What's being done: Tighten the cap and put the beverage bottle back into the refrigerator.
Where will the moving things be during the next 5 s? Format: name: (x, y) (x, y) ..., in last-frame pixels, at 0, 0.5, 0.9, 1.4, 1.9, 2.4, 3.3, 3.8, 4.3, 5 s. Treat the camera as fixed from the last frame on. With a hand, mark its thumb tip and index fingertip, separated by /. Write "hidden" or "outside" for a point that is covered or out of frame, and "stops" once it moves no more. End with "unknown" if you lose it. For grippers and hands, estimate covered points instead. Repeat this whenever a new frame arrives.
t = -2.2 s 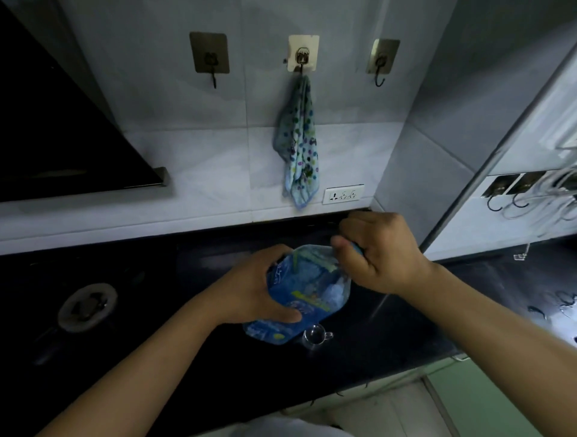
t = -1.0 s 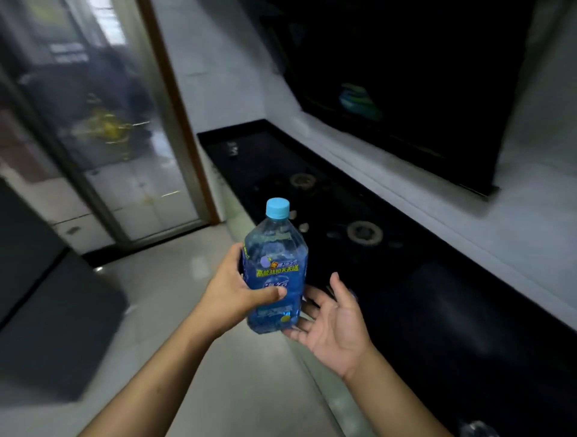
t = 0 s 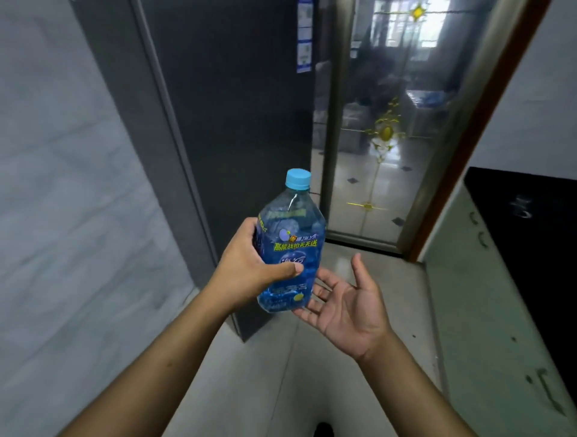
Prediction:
blue plastic beverage bottle with cap: (289, 245) (202, 186) (153, 159) (117, 103) (110, 111) (118, 117) (195, 122) (219, 129) (239, 124) (241, 106)
dark gray refrigerator door: (239, 126) (239, 126) (239, 126) (241, 100) (255, 104) (265, 111) (325, 130) (364, 131) (378, 122) (380, 109)
left hand: (299, 269)/(277, 229) (216, 196)/(188, 174) (161, 168)/(138, 148) (120, 109)/(106, 95) (115, 112)/(100, 102) (120, 119)/(109, 108) (189, 127)/(199, 114) (228, 132)/(217, 119) (247, 125)/(233, 115) (250, 107)/(235, 104)
right hand: (355, 255)/(306, 267) (253, 173)/(222, 200) (193, 155)/(171, 175) (146, 105)/(147, 121) (172, 149)/(173, 139) (193, 163)/(192, 146) (266, 96)/(289, 58) (317, 101)/(328, 72) (317, 82)/(326, 74) (338, 89)/(353, 79)

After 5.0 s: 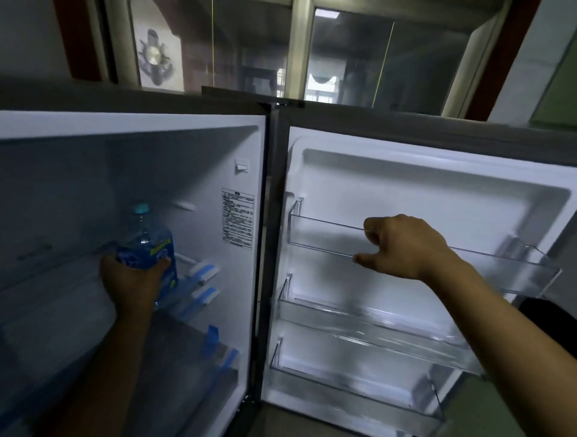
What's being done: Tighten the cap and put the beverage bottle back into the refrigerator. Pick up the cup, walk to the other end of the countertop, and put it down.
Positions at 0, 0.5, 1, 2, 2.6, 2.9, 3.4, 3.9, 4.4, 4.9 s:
blue plastic beverage bottle with cap: (147, 255) (148, 237) (159, 222) (153, 240) (153, 240) hidden hidden hidden hidden hidden
dark gray refrigerator door: (410, 275) (411, 272) (408, 277) (371, 307) (257, 342) (219, 307) (208, 281) (179, 315) (179, 315) hidden
left hand: (168, 259)/(134, 253) (167, 246)/(134, 233) (186, 228)/(154, 225) outside outside outside outside unknown
right hand: (355, 255)/(383, 244) (356, 254)/(385, 244) (359, 255)/(387, 245) outside unknown

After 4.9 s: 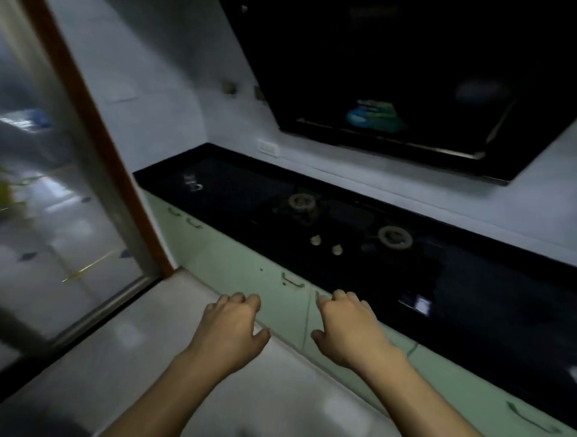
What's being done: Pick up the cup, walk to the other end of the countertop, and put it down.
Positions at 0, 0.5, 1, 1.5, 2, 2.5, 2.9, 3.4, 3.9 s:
small glass cup with handle: hidden outside outside outside outside outside (553, 342) (464, 305) (337, 264)
left hand: (275, 323)/(260, 305) (373, 280)/(365, 267) (489, 313)/(478, 297) (544, 345)/(533, 326) (557, 367)/(550, 347) (576, 362)/(570, 353) (559, 350)/(561, 337) (465, 319)/(469, 305) (332, 278)/(338, 265)
right hand: (313, 328)/(320, 305) (421, 318)/(435, 306) (544, 351)/(552, 345) outside outside outside (562, 341)/(555, 317) (470, 310)/(461, 290) (331, 271)/(336, 261)

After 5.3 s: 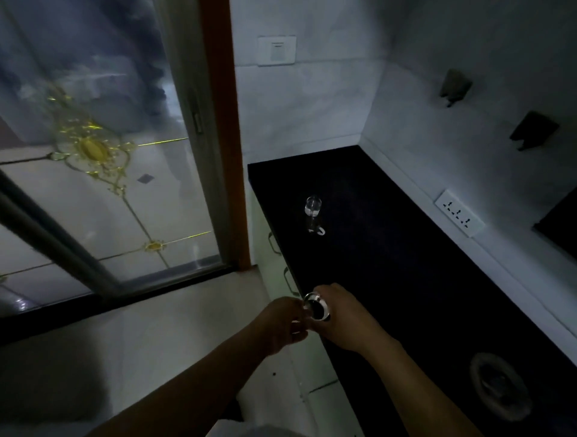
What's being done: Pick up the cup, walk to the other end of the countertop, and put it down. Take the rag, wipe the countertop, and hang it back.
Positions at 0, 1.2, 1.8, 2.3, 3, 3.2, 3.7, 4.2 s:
small glass cup with handle: (316, 307) (306, 229) (308, 220) (314, 231) (326, 253) hidden hidden hidden
left hand: (303, 314)/(309, 307) (297, 239)/(302, 238) (297, 236)/(300, 232) (312, 228)/(324, 219) outside outside outside unknown
right hand: (304, 322)/(314, 309) (302, 241)/(309, 241) (305, 241)/(316, 232) (327, 249)/(343, 246) outside outside unknown

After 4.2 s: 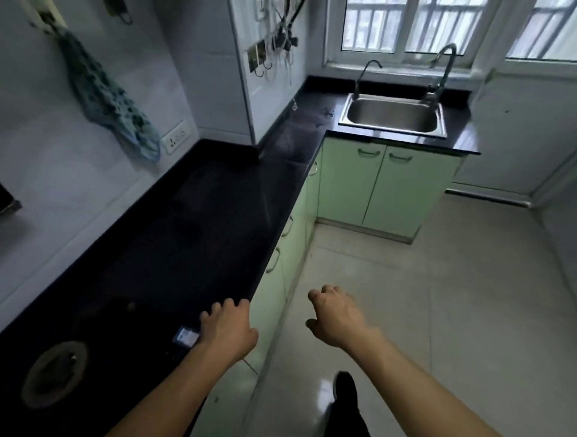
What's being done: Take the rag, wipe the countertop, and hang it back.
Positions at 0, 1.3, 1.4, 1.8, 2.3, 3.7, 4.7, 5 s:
light blue dotted rag: (110, 97) (110, 97) (110, 97) (110, 97) (114, 99) (260, 193) (191, 221) (167, 296)
left hand: (254, 325)/(244, 310) (205, 169)/(184, 170) (203, 166)/(182, 168) (164, 138)/(141, 140) (96, 63)/(88, 72) (256, 242)/(243, 253) (232, 265)/(211, 279) (230, 266)/(209, 280)
right hand: (306, 317)/(314, 300) (230, 154)/(223, 150) (226, 152)/(215, 148) (187, 134)/(175, 130) (105, 70)/(111, 72) (255, 178)/(258, 185) (191, 231)/(185, 217) (187, 290)/(164, 290)

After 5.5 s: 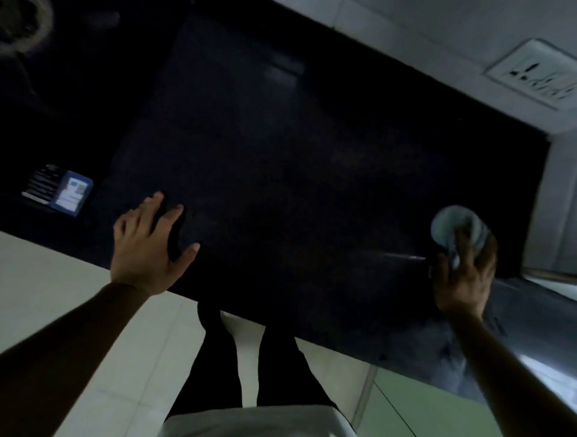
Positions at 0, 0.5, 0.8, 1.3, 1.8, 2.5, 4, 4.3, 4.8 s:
light blue dotted rag: (460, 234) (236, 246) (483, 311) (211, 238) (229, 277) hidden hidden hidden hidden
left hand: (195, 244)/(174, 209) (194, 243)/(176, 207) (194, 242)/(174, 206) (188, 244)/(173, 208) (195, 228)/(193, 211) unknown
right hand: (443, 254)/(462, 234) (227, 277)/(229, 243) (453, 328)/(472, 311) (208, 281)/(203, 244) (248, 286)/(253, 293) unknown

